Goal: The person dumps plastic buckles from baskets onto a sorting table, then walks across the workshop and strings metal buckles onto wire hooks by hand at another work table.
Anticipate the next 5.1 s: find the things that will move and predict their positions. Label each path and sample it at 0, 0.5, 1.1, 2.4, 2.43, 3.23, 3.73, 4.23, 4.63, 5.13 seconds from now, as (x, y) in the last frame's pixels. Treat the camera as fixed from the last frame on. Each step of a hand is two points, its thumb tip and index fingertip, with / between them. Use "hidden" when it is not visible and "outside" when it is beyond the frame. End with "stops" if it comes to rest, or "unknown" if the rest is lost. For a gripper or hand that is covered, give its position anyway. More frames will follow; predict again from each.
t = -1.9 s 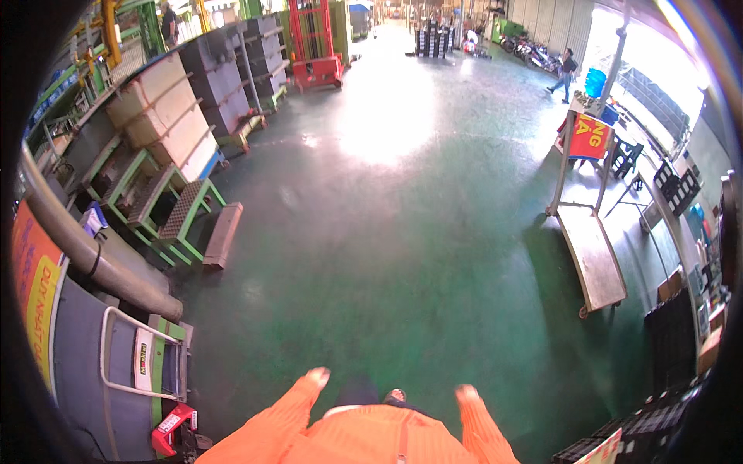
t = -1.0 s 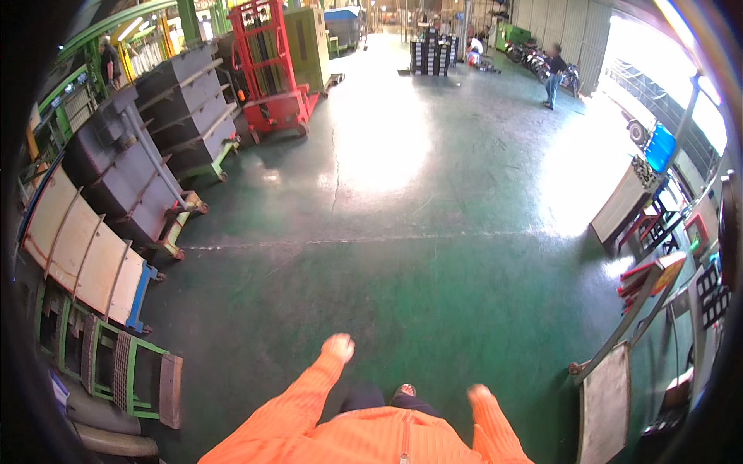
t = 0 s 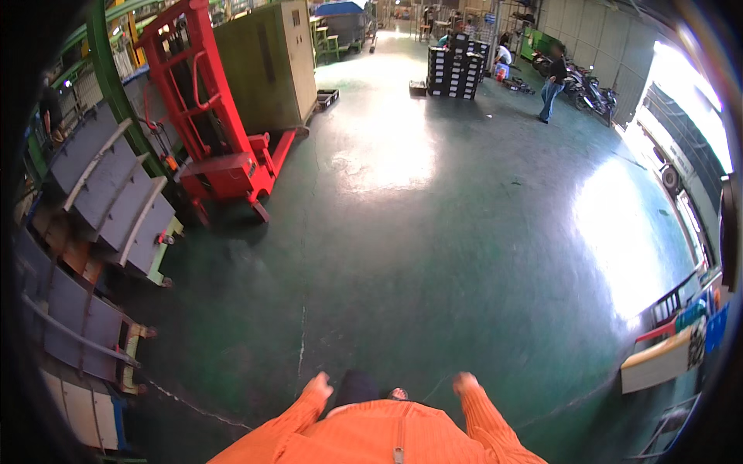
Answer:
left hand: (330, 385)/(325, 377) (333, 195)/(332, 195) (343, 147)/(340, 151) (370, 63)/(369, 63) (373, 59)/(371, 59) (377, 48)/(375, 49) (388, 44)/(388, 44) (387, 41)/(386, 42) (405, 40)/(405, 41) (415, 40)/(414, 40)
right hand: (457, 388)/(455, 386) (432, 230)/(430, 230) (409, 99)/(408, 100) (410, 68)/(410, 70) (410, 70)/(411, 71) (407, 50)/(406, 51) (411, 46)/(410, 47) (411, 39)/(411, 40) (428, 45)/(429, 46) (435, 41)/(435, 41)

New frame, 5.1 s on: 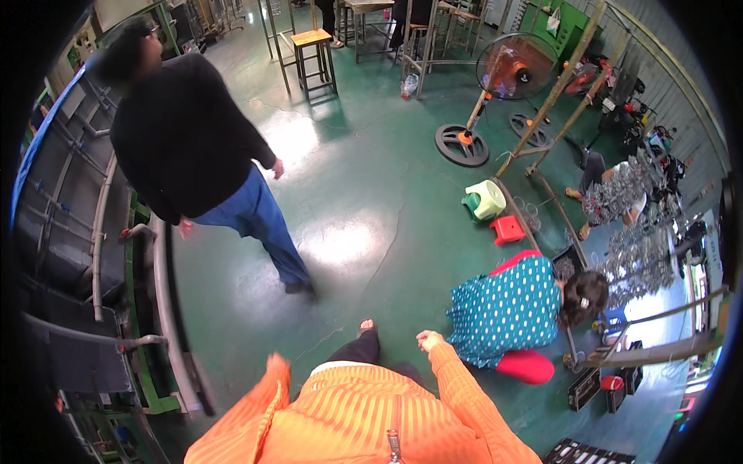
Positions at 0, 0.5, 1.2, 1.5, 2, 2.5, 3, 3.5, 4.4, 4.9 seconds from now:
left hand: (286, 360)/(281, 354) (351, 167)/(346, 169) (349, 37)/(349, 38) (356, 33)/(356, 35) (347, 7)/(348, 7) outside (372, 0)/outside outside stops
right hand: (423, 340)/(418, 339) (461, 220)/(467, 223) (411, 80)/(410, 81) (395, 48)/(398, 50) (366, 11)/(365, 11) (385, 2)/(387, 0) outside outside (366, 1)/(367, 1) (367, 2)/(368, 2)

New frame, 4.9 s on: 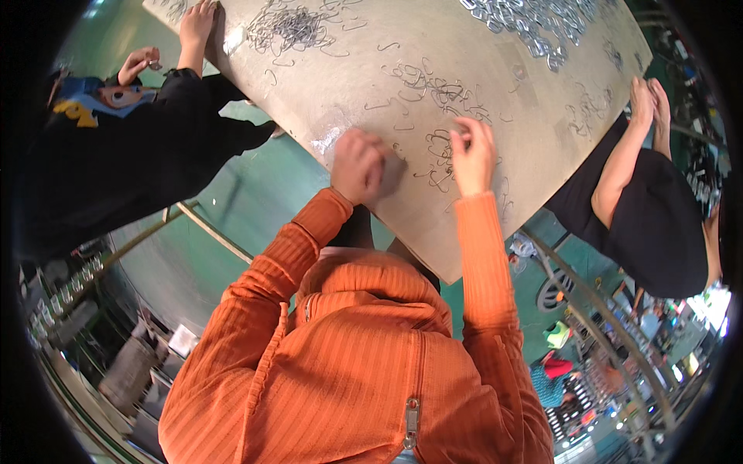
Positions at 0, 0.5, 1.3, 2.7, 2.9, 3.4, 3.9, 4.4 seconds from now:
loose pile of dark wire hooks: (439, 116) (443, 111) (433, 108) (430, 103) (429, 102) (427, 105) stops
left hand: (377, 165)/(385, 150) (426, 167)/(446, 158) (392, 155)/(420, 157) (352, 108)/(370, 101) stops
right hand: (453, 133)/(458, 124) (455, 190)/(471, 173) (484, 150)/(486, 149) (439, 132)/(439, 132) (427, 117)/(430, 114) (447, 119)/(452, 120) (453, 116)/(454, 116) (455, 125)/(459, 120)

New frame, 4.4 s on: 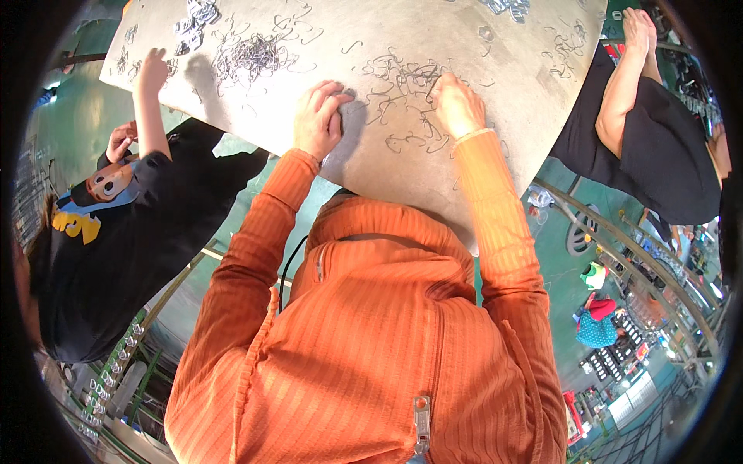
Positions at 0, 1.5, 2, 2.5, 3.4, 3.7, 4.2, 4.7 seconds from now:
left hand: (334, 109)/(347, 99) (334, 107)/(348, 99) (333, 108)/(347, 100) (334, 107)/(348, 98) (458, 139)/(483, 133) (459, 132)/(484, 131) (423, 181)/(445, 179) (446, 180)/(451, 175)
right hand: (443, 97)/(445, 90) (426, 116)/(428, 118) (415, 131)/(422, 130) (394, 143)/(398, 142) (527, 131)/(524, 132) (512, 163)/(512, 162) (458, 208)/(463, 203) (467, 161)/(469, 161)

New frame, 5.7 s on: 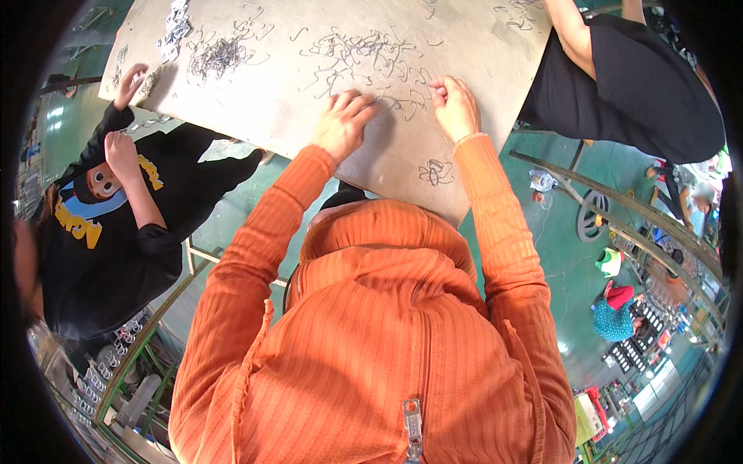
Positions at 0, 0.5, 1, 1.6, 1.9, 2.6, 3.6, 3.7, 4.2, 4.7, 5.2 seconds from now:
loose pile of dark wire hooks: (366, 60) (366, 60) (366, 60) (367, 66) (364, 63) (363, 67) (363, 71) (368, 71) (372, 70) (380, 93) (380, 93)
left hand: (362, 119)/(380, 106) (341, 106)/(357, 94) (323, 104)/(338, 91) (349, 118)/(358, 92) (320, 108)/(329, 85) (323, 105)/(331, 79) (301, 82)/(308, 69) (316, 77)/(326, 64) (312, 82)/(323, 70) (288, 69)/(297, 58) (288, 79)/(291, 67)
right hand: (440, 95)/(436, 89) (421, 109)/(419, 102) (406, 141)/(410, 134) (441, 81)/(436, 78) (389, 83)/(396, 85) (396, 62)/(395, 59) (388, 53)/(382, 44) (384, 60)/(377, 50) (357, 62)/(365, 59) (356, 35)/(354, 40) (350, 46)/(358, 48)

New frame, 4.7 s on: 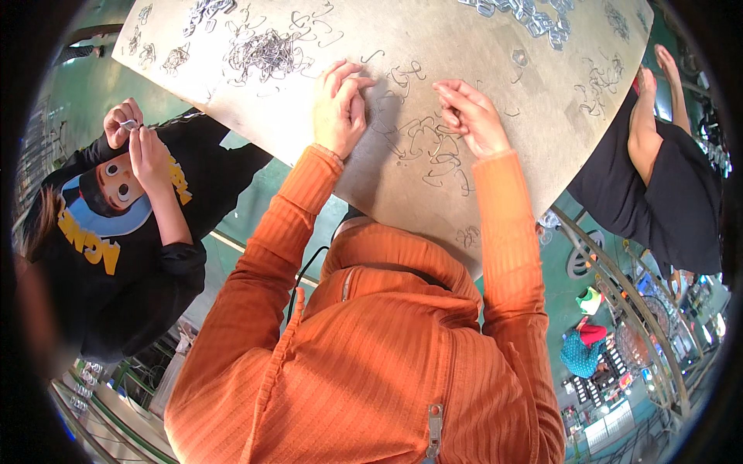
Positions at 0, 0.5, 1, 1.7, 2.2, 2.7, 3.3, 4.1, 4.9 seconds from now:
left hand: (352, 93)/(367, 85) (350, 106)/(357, 94) (371, 92)/(374, 81) (388, 107)/(395, 100) (379, 103)/(389, 95) (402, 102)/(413, 98) (372, 126)/(387, 115) (343, 127)/(360, 113) (340, 146)/(356, 135)
right hand: (446, 86)/(439, 86) (426, 82)/(433, 86) (466, 199)/(470, 197) (481, 195)/(480, 191) (499, 140)/(502, 138) (467, 174)/(469, 169) (488, 97)/(482, 93) (458, 113)/(460, 112) (458, 250)/(456, 243)

